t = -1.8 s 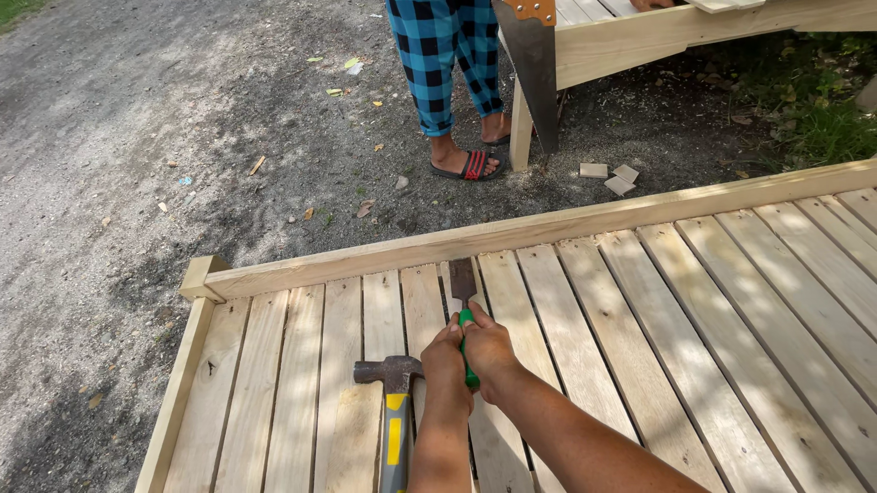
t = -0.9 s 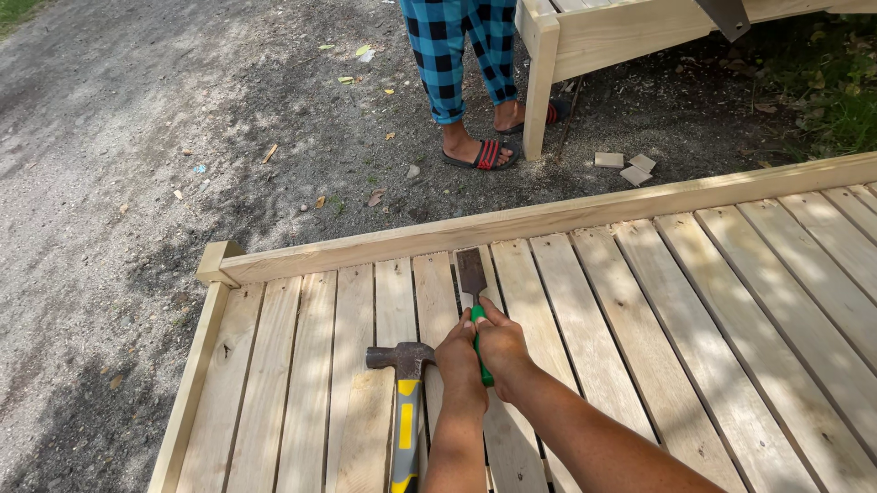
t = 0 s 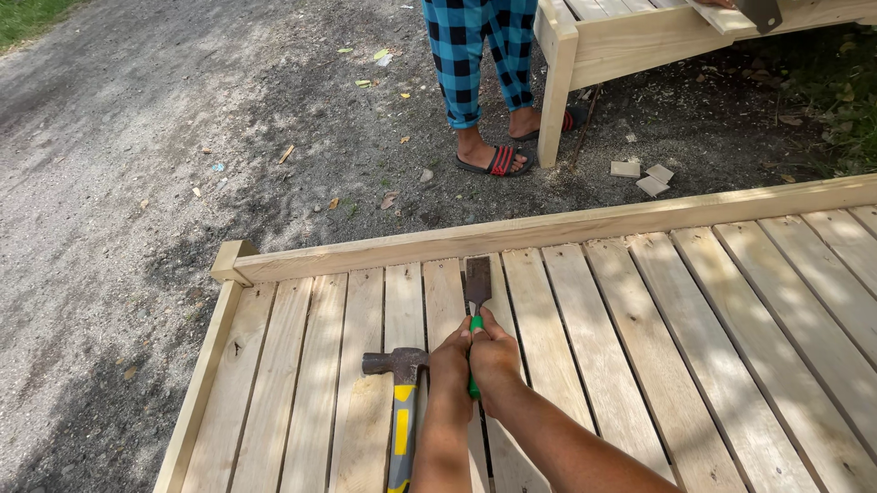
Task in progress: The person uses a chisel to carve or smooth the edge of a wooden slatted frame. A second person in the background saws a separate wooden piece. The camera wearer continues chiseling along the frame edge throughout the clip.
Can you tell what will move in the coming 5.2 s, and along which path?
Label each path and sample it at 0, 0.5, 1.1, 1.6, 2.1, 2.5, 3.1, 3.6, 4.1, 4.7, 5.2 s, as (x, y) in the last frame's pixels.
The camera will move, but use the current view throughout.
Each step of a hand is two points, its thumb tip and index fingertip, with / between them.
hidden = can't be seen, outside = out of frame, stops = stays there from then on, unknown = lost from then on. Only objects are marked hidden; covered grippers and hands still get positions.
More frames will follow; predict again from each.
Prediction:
left hand: (465, 329)/(472, 315) (468, 327)/(474, 313) (467, 329)/(472, 317) (469, 325)/(475, 313) (469, 324)/(475, 312) (462, 323)/(472, 309) (468, 320)/(474, 307) (461, 321)/(472, 312) (466, 326)/(476, 313) (471, 310)/(472, 301) (455, 320)/(455, 311)
right hand: (477, 328)/(482, 309) (481, 320)/(485, 303) (481, 323)/(482, 307) (486, 321)/(487, 305) (483, 317)/(482, 299) (475, 322)/(479, 302) (481, 316)/(483, 300) (480, 321)/(486, 306) (480, 323)/(482, 301) (483, 314)/(480, 294) (464, 319)/(460, 297)

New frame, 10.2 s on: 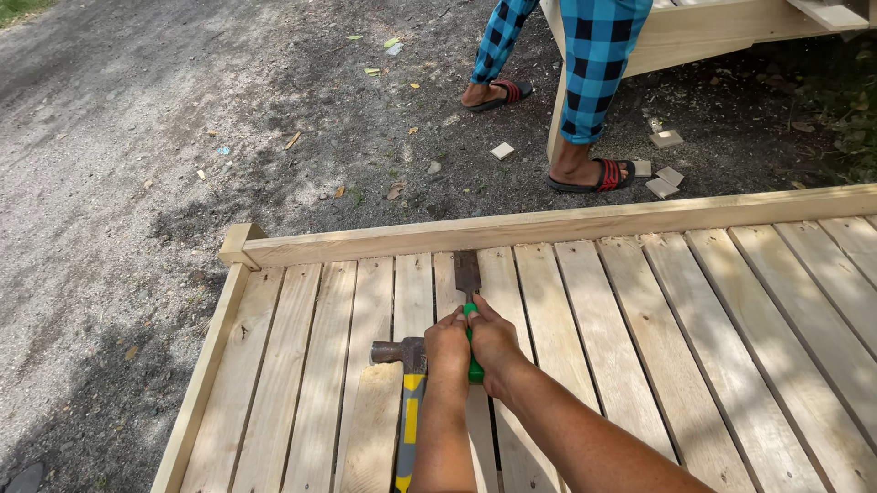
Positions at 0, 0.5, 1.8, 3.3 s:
green-handled chisel: (470, 310) (470, 308) (441, 308) (446, 323)
left hand: (460, 314)/(461, 305) (461, 314)/(465, 308) (431, 315)/(439, 310) (435, 334)/(443, 326)
right hand: (473, 311)/(472, 294) (473, 308)/(474, 295) (441, 311)/(450, 300) (446, 329)/(449, 311)

